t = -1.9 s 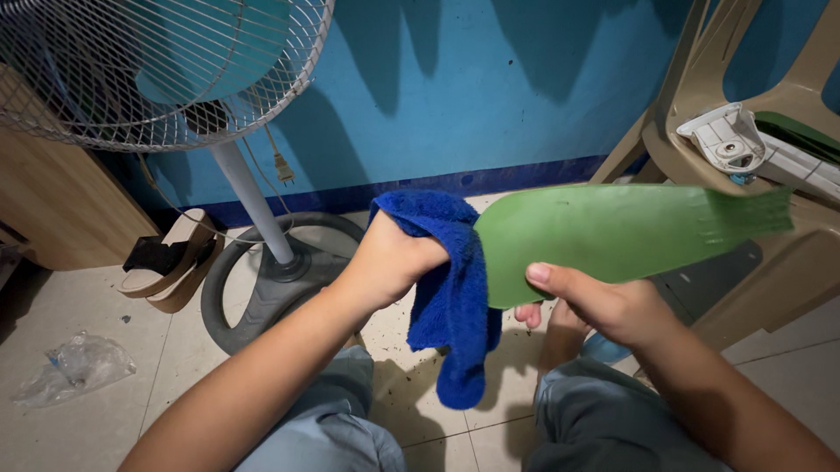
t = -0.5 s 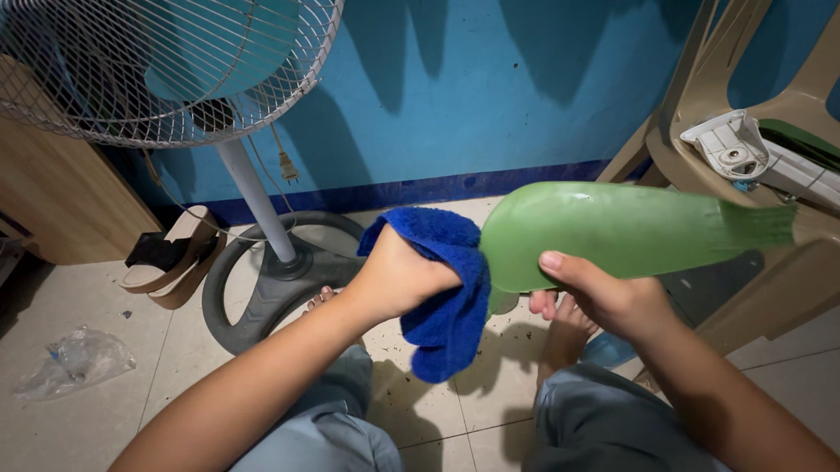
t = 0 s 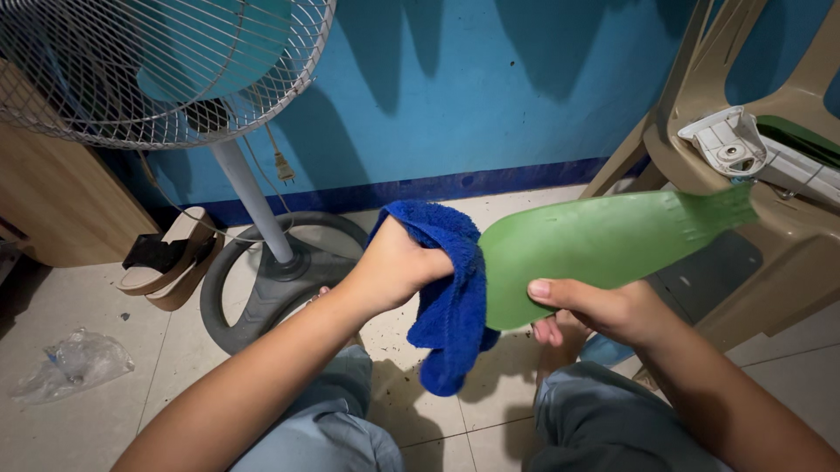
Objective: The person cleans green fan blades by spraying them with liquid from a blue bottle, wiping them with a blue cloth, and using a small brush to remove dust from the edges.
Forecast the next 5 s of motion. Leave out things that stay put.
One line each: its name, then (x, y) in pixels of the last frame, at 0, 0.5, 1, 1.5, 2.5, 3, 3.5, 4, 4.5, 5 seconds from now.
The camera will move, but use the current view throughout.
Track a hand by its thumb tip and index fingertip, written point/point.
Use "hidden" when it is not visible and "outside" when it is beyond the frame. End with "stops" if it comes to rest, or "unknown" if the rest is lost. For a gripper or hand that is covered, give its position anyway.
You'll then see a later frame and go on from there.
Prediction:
blue cloth: (449, 291) (470, 329) (467, 334) (403, 250) (482, 273) (505, 295) (390, 222) (455, 271) (402, 237) (409, 186)
green fan blade: (604, 244) (558, 261) (500, 419) (520, 349) (519, 339) (476, 379) (531, 252) (597, 222) (504, 199) (501, 208)
left hand: (470, 257)/(469, 245) (502, 285)/(502, 271) (479, 261)/(495, 248) (418, 216)/(434, 184) (500, 319)/(516, 262) (512, 262)/(517, 242) (425, 198)/(449, 174) (462, 283)/(480, 247) (408, 217)/(412, 189) (456, 214)/(446, 179)
right hand: (539, 290)/(526, 296) (516, 344)/(507, 354) (497, 399)/(474, 387) (548, 407)/(537, 408) (519, 377)/(515, 385) (484, 369)/(482, 370) (515, 291)/(494, 298) (552, 265)/(515, 280) (645, 208)/(558, 202) (537, 230)/(492, 260)

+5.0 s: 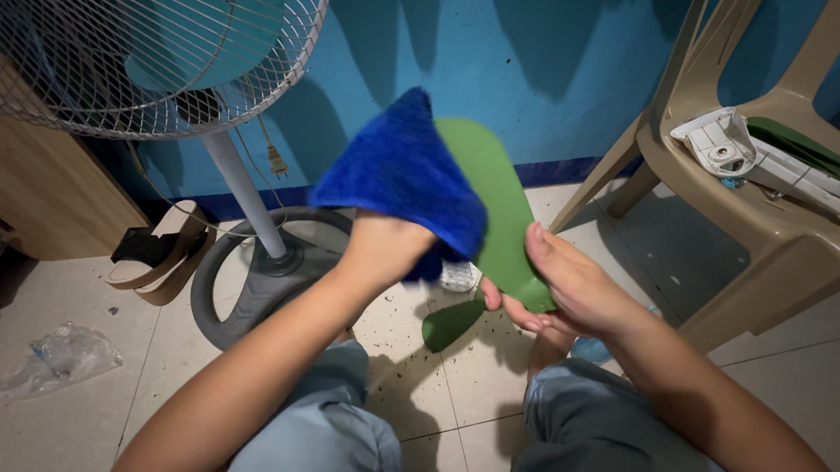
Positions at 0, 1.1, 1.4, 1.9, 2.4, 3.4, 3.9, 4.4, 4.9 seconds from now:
blue cloth: (404, 181) (382, 245) (456, 239) (468, 246) (498, 248) (464, 240) (439, 249) (440, 235) (469, 265)
green fan blade: (496, 203) (473, 183) (457, 139) (450, 128) (461, 166) (419, 151) (397, 136) (413, 152) (426, 173)
left hand: (452, 209)/(442, 173) (401, 234)/(422, 210) (450, 206)/(455, 178) (428, 181)/(440, 166) (444, 219)/(454, 180) (424, 179)/(424, 156) (378, 158)/(393, 153) (403, 182)/(404, 160) (471, 238)/(482, 231)
right hand: (532, 226)/(487, 255) (556, 209)/(482, 228) (554, 201)/(502, 191) (537, 224)/(493, 238) (558, 213)/(506, 212) (478, 248)/(469, 243) (514, 210)/(473, 229) (508, 217)/(477, 245) (486, 245)/(482, 268)

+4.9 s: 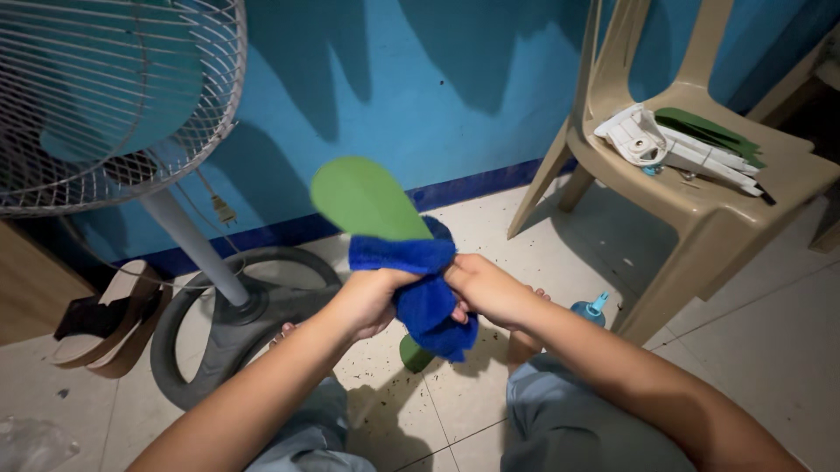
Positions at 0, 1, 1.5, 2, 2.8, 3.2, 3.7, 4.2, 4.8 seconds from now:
blue cloth: (423, 288) (351, 247) (334, 253) (369, 322) (353, 303) (352, 297) (363, 282) (314, 282) (307, 282)
green fan blade: (370, 207) (410, 227) (430, 216) (411, 231) (411, 227) (424, 227) (458, 209) (815, 164) (788, 177)
left hand: (420, 262)/(430, 254) (323, 217)/(335, 204) (269, 203)/(347, 188) (284, 234)/(356, 208) (302, 212)/(343, 202) (323, 215)/(354, 214) (319, 232)/(356, 220) (557, 383)/(561, 393) (406, 364)/(407, 368)
right hand: (438, 266)/(438, 289) (473, 263)/(466, 287) (538, 236)/(539, 196) (512, 244)/(522, 198) (498, 255)/(527, 181) (499, 256)/(523, 184) (571, 218)/(553, 195) outside (819, 195)/(829, 172)

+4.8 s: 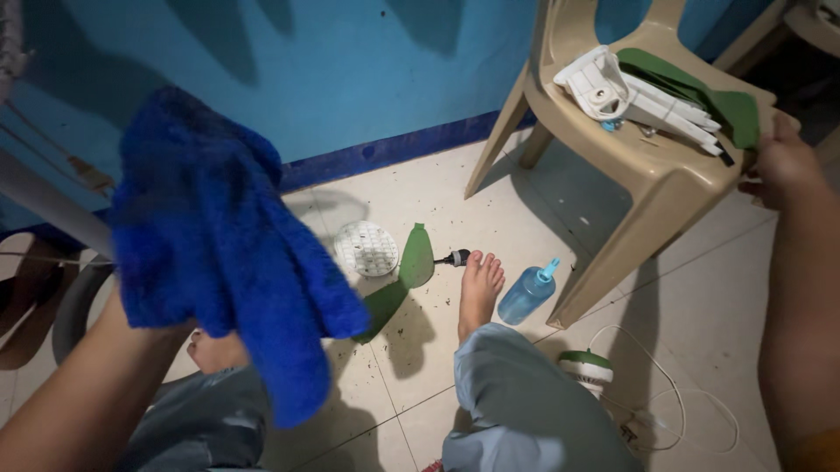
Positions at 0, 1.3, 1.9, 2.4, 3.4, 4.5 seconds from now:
blue cloth: (223, 249) (190, 257) (187, 252) (192, 250) (245, 277) (225, 342)
green fan blade: (379, 309) (394, 310) (384, 312) (384, 280) (392, 171) (347, 210)
left hand: (345, 330)/(349, 333) (167, 236)/(198, 222) (176, 241)/(199, 233) (196, 237)/(211, 231) (259, 242)/(269, 240) (270, 320)/(265, 305)
right hand: (764, 138)/(778, 112) (429, 280)/(424, 270) (422, 289)/(417, 283) (423, 287)/(429, 290) (437, 237)/(447, 232) (406, 258)/(416, 254)

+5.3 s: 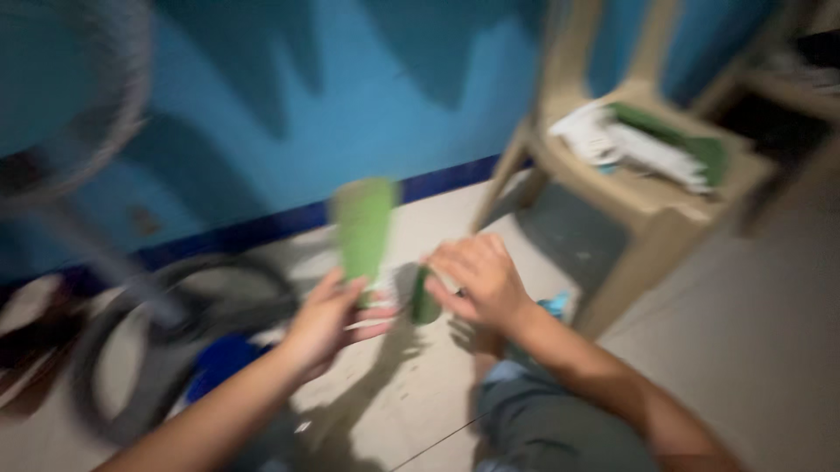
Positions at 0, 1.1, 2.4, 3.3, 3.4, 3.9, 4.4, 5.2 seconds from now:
green fan blade: (364, 233) (323, 227) (386, 170) (305, 189) (312, 192) (386, 181) (387, 227) (422, 221)
small black brush: hidden (725, 198) hidden (727, 185) (742, 175) (630, 202) (467, 242) (488, 238)
left hand: (361, 279)/(372, 268) (318, 277)/(317, 282) (368, 214)/(363, 219) (288, 249)/(286, 253) (288, 247)/(287, 251) (298, 249)/(307, 230) (310, 260)/(305, 264) (360, 290)/(368, 307)
right hand: (440, 284)/(437, 262) (558, 253)/(552, 246) (620, 414)/(610, 408) (730, 194)/(742, 195) (761, 181)/(770, 175) (511, 168)/(510, 166) (474, 200)/(459, 196) (491, 196)/(483, 196)

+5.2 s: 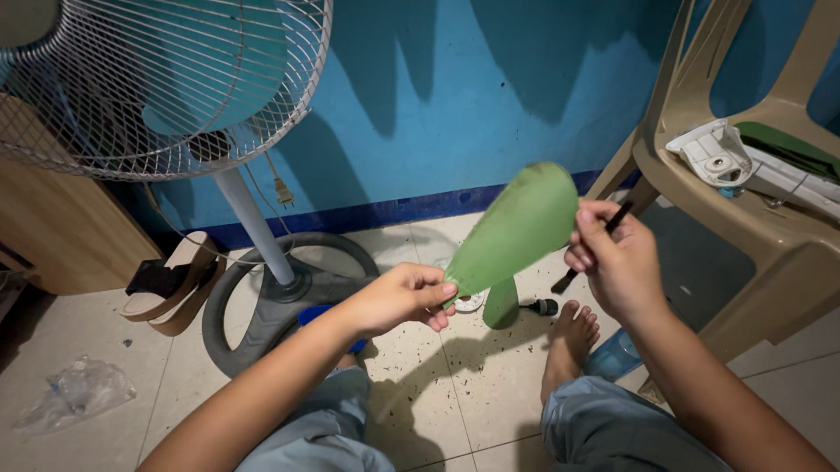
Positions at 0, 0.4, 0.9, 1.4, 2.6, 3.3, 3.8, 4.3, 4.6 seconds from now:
green fan blade: (516, 229) (483, 193) (493, 190) (502, 206) (504, 204) (495, 202) stops
small black brush: (591, 248) (575, 235) (531, 239) (550, 263) (568, 237) (534, 231) (572, 222) (566, 206) (576, 202)
left hand: (450, 284)/(454, 301) (442, 252)/(453, 272) (449, 254)/(456, 274) (460, 265)/(455, 285) (451, 263)/(443, 285) (446, 262)/(434, 284) stops
right hand: (588, 214)/(580, 214) (605, 213)/(575, 213) (525, 255)/(514, 250) (537, 244)/(527, 236) (537, 247)/(522, 239) (546, 232)/(531, 219) (544, 234)/(526, 226) (568, 215)/(553, 197) (554, 220)/(539, 212)

